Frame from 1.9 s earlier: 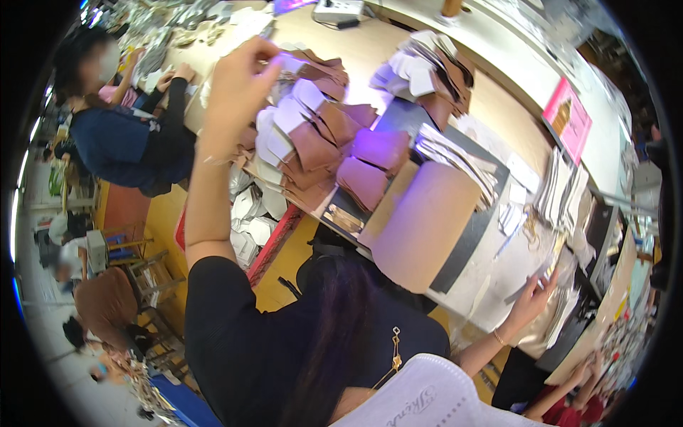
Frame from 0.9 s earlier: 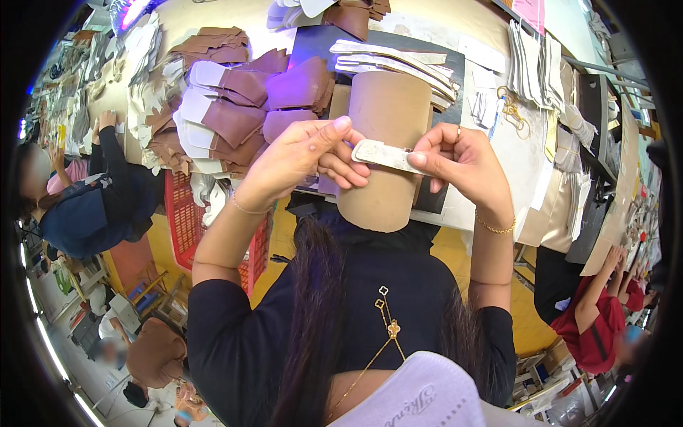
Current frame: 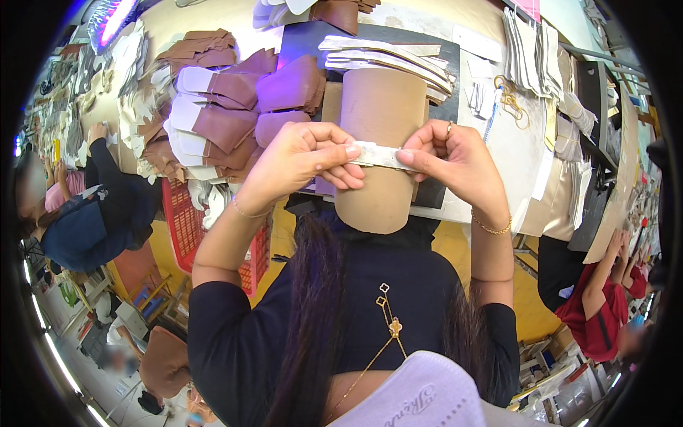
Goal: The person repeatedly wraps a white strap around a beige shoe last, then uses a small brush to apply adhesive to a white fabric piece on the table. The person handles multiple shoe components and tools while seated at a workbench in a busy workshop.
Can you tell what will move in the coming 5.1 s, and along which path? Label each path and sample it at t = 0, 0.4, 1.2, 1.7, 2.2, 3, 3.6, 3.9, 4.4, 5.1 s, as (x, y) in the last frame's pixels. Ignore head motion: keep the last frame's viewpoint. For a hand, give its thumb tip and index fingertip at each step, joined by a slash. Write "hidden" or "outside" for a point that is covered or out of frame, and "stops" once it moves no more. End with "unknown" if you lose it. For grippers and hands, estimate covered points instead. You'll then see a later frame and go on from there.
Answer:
white strap with brown backing: (380, 156) (378, 156) (372, 166) (360, 164) (366, 152) (365, 155) (393, 61) (384, 54) hidden hidden
bundle of white and brown straps: (390, 56) (390, 56) (390, 56) (390, 56) (390, 56) (390, 56) (390, 56) (390, 56) (392, 61) (390, 36)
left hand: (355, 143)/(357, 152) (353, 143)/(354, 153) (318, 150)/(325, 155) (318, 148)/(323, 154) (309, 150)/(319, 153) (319, 150)/(323, 156) (321, 47)/(321, 55) (317, 43)/(304, 21) (385, 86)/(384, 45) (395, 55)/(400, 37)
right hand: (399, 155)/(407, 155) (395, 154)/(411, 157) (420, 164)/(430, 177) (402, 161)/(409, 188) (443, 179)/(443, 143) (421, 191)/(408, 147) (462, 95)/(453, 70) (452, 65)/(456, 54) (486, 81)/(492, 73) (491, 56)/(490, 53)

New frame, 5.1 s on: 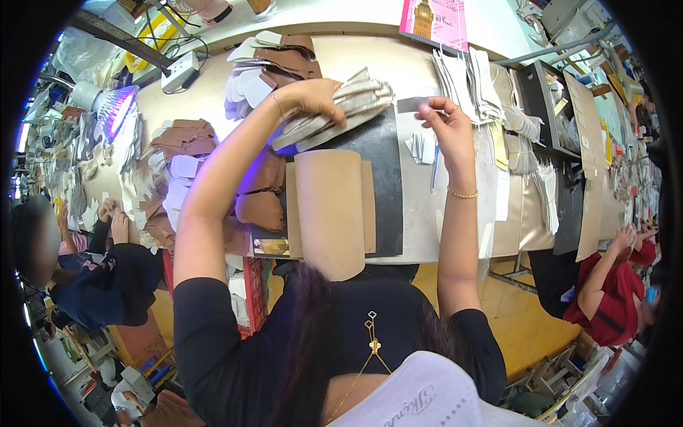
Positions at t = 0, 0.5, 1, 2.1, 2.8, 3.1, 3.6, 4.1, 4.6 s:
bundle of white and brown straps: (333, 112) (345, 97) (343, 81) (353, 74) (409, 61) (472, 110) (453, 112) stops
small white paper label: (425, 109) (381, 76) (377, 55) (379, 60) (462, 70) (502, 81) hidden hidden hidden
left hand: (339, 128)/(345, 109) (368, 109)/(381, 84) (370, 79)/(371, 61) (370, 78)/(377, 56) (437, 57)/(419, 44) (499, 103)/(483, 86) (477, 111)/(464, 94) (476, 112)/(464, 95) (470, 106)/(454, 89)
right hand: (419, 105)/(420, 103) (388, 75)/(391, 69) (402, 74)/(402, 75) (388, 77)/(389, 69) (474, 82)/(473, 70) (518, 119)/(523, 112) (475, 130)/(493, 120) (472, 126)/(496, 119) (468, 125)/(497, 120)

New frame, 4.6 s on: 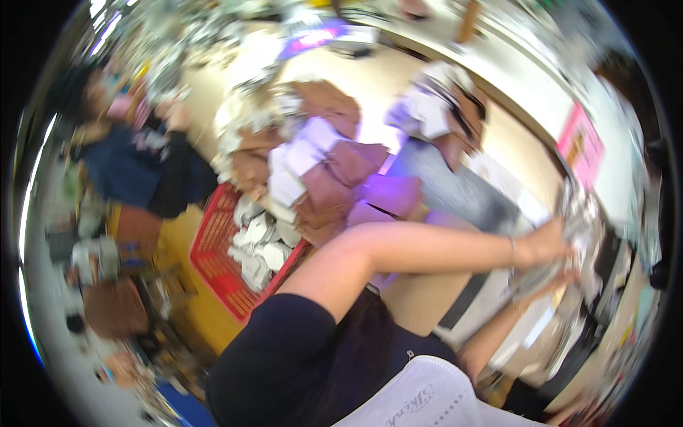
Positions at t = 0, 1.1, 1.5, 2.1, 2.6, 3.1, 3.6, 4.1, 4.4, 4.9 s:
bundle of white and brown straps: (560, 251) (553, 220) (555, 225) (557, 253) (555, 273) (553, 266) (563, 241) (541, 266) (503, 267) (519, 285)
small white paper label: hidden (571, 203) (576, 225) (580, 255) (582, 278) (591, 249) (578, 232) (557, 259) (544, 274) (521, 297)
yellow rubber band: hidden hidden hidden hidden hidden (589, 308) (575, 288) (582, 288) (527, 290) (520, 290)
left hand: (572, 255)/(568, 230) (573, 216)/(570, 207) (575, 226)/(573, 212) (575, 268)/(576, 252) (567, 295)/(570, 285) (576, 270)/(573, 277) (576, 249)/(573, 238) (536, 289)/(540, 272) (523, 287)/(525, 276) (547, 263)/(525, 278)
right hand: (550, 254)/(572, 265) (540, 255)/(539, 261) (549, 258)/(548, 264) (583, 267)/(590, 266) (599, 285)/(602, 255) (582, 332)/(582, 311) (587, 338)/(592, 326) (568, 299)/(596, 252) (515, 313)/(538, 282) (531, 314)/(553, 273)

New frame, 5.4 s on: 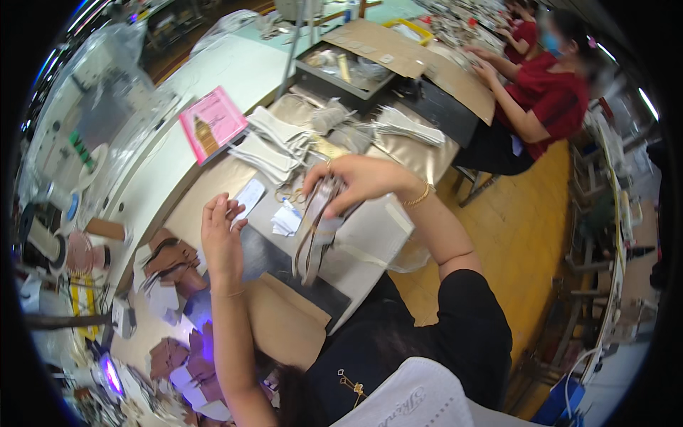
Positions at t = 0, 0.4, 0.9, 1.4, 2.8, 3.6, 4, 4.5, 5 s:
bundle of white and brown straps: (317, 222) (284, 126) (259, 39) (259, 39) hidden hidden hidden hidden hidden
beige cylindrical shoe form: (284, 323) (284, 323) (284, 323) (284, 323) (284, 323) (223, 272) (184, 206) stops
blue ballpoint pen: (307, 226) (307, 226) (307, 226) (307, 226) (307, 226) (322, 210) (335, 216) stops
left hand: (220, 200)/(226, 195) (210, 199)/(207, 191) (245, 196)/(243, 188) (254, 200)/(254, 195) (223, 204)/(224, 197) (183, 219)/(182, 235) (153, 163)/(152, 178) (157, 168)/(155, 178) (256, 177)/(233, 152)
right hand: (325, 212)/(306, 187) (256, 48)/(273, 6) (396, 217)/(395, 202) (379, 209)/(375, 196) (303, 187)/(306, 184) (335, 217)/(330, 202) (341, 189)/(341, 182) (343, 176)/(346, 171) (336, 164)/(351, 155)

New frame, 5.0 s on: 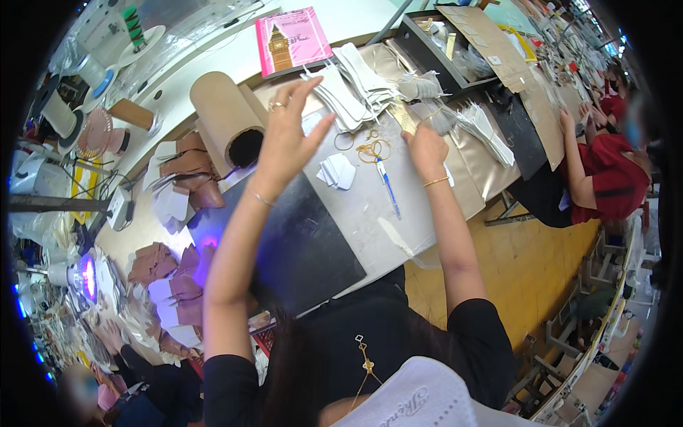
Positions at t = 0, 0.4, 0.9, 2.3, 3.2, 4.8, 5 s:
yellow slotted template: (403, 120) (401, 130) (399, 132) (207, 274) (208, 275) (427, 190) (427, 190)
thin translucent marking pen: hidden (338, 195) (354, 218) (200, 217) (167, 244) hidden hidden
left hand: (330, 114)/(315, 78) (355, 200)/(349, 179) (361, 226)/(362, 213) (193, 265)/(184, 254) (189, 269)/(173, 265) (329, 84)/(317, 89) (334, 80)/(325, 82)
right hand: (404, 134)/(421, 131) (414, 162)/(420, 172) (402, 148)/(414, 160) (169, 217)/(163, 183) (163, 263)/(165, 258) (426, 175)/(440, 157) (429, 175)/(439, 159)

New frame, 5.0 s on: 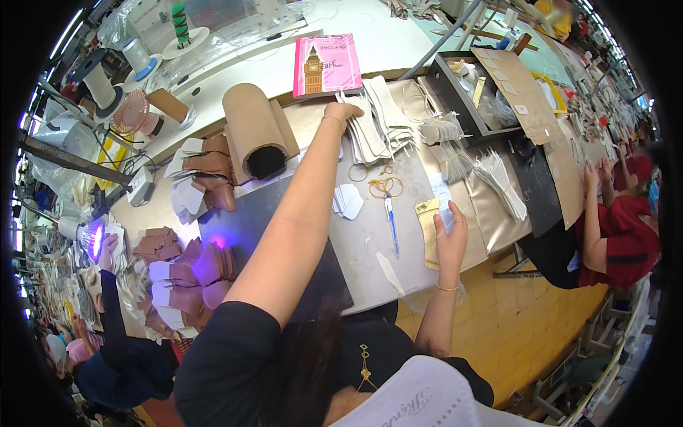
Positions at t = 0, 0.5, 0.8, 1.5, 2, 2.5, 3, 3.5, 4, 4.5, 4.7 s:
yellow slotted template: (429, 232) (429, 232) (429, 232) (429, 232) (438, 229) (379, 247) (295, 269) (295, 271) (290, 276) (292, 276) (289, 281)
thin translucent marking pen: hidden hidden hidden hidden hidden (296, 279) (371, 261) (362, 264) (344, 275) (354, 269) (349, 267)
stack of white fabric pieces: (365, 130) (352, 113) (352, 232) (300, 275) (295, 269) (278, 279) (297, 267) stops
left hand: (363, 110)/(354, 110) (353, 98)/(343, 84) (344, 252)/(348, 236) (282, 293)/(276, 271) (298, 285)/(288, 258) (256, 275)/(252, 264) (303, 280)/(299, 271) (305, 280)/(303, 270) (307, 283)/(306, 269) stops
right hand: (437, 218)/(450, 204) (432, 216)/(440, 204) (399, 191)/(372, 181) (387, 236)/(403, 222) (432, 234)/(449, 225) (297, 281)/(287, 274) (356, 253)/(353, 243) (345, 255)/(342, 246) (320, 268)/(324, 265) (332, 263)/(333, 255) (332, 260)/(328, 246)

